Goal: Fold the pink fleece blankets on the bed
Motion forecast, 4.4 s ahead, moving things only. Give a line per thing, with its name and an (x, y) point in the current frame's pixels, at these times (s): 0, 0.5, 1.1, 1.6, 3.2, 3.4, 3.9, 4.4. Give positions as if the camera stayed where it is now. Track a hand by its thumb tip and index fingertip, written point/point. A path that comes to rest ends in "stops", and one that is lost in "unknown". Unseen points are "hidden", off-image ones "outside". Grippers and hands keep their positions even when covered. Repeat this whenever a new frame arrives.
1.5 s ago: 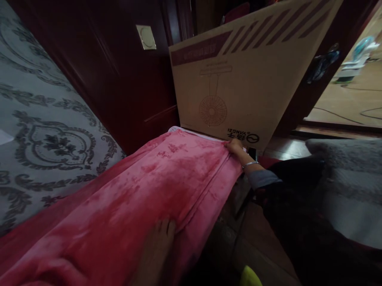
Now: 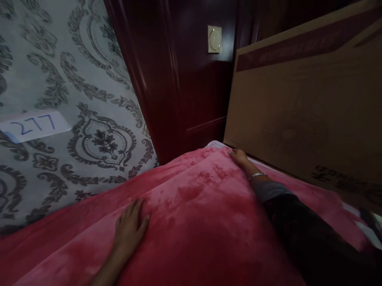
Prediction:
pink fleece blanket: (161, 238) (165, 241) (172, 231) (172, 230) outside outside outside outside
left hand: (144, 213)/(142, 201) (131, 206)/(131, 205) (136, 201)/(134, 205) (139, 198)/(137, 203) unknown
right hand: (228, 152)/(229, 152) (230, 146)/(231, 146) (225, 151)/(228, 151) (241, 157)/(245, 158) (221, 230)/(216, 212) outside outside outside

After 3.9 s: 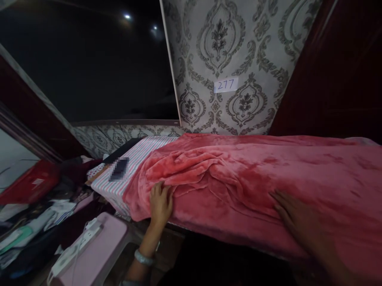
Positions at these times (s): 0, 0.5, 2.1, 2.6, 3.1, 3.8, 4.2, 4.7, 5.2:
pink fleece blanket: (251, 179) (252, 178) (240, 174) (244, 170) (265, 175) (270, 178) (271, 173) (282, 178) (276, 177)
left hand: (171, 192)/(172, 187) (181, 178)/(183, 175) (151, 162)/(150, 163) (138, 122)/(134, 125) (221, 203)/(228, 201) (193, 201)/(198, 199) (179, 176)/(182, 179) (195, 186)/(194, 186) (190, 185)/(195, 186)

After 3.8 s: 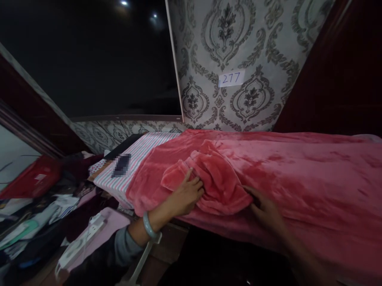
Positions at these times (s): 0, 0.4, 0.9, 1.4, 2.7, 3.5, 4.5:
pink fleece blanket: (275, 175) (276, 171) (288, 175) (280, 174) (279, 175) (295, 177) (265, 173)
left hand: (197, 198)/(202, 197) (183, 173)/(186, 176) (199, 183)/(198, 183) (195, 182)/(200, 183) (195, 177)/(192, 181) (157, 145)/(154, 146) (166, 126)/(165, 127)
right hand: (246, 200)/(239, 187) (274, 179)/(267, 168) (258, 186)/(250, 176) (208, 187)/(201, 179) (206, 186)/(209, 188) (283, 163)/(287, 169) (254, 164)/(250, 155)

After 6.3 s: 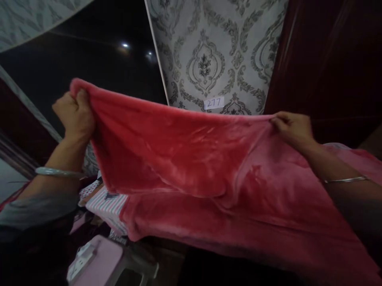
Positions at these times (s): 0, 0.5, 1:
pink fleece blanket: (245, 171) (231, 161) (222, 184)
right hand: (267, 116)/(266, 125) (263, 102)/(258, 108) (220, 147)/(221, 151)

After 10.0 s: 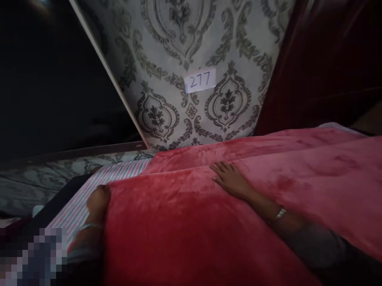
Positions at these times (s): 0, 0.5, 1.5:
pink fleece blanket: (230, 214) (241, 219) (241, 219)
left hand: (105, 185)/(104, 189) (141, 183)/(138, 176) (169, 194)/(170, 182)
right hand: (212, 176)/(209, 166) (251, 169)/(247, 158) (308, 177)/(299, 164)

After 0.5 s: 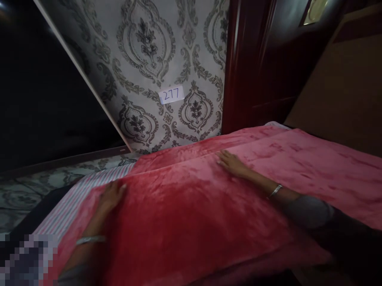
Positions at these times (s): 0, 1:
left hand: (128, 185)/(125, 180) (153, 190)/(154, 181)
right hand: (216, 162)/(214, 154) (252, 162)/(248, 154)

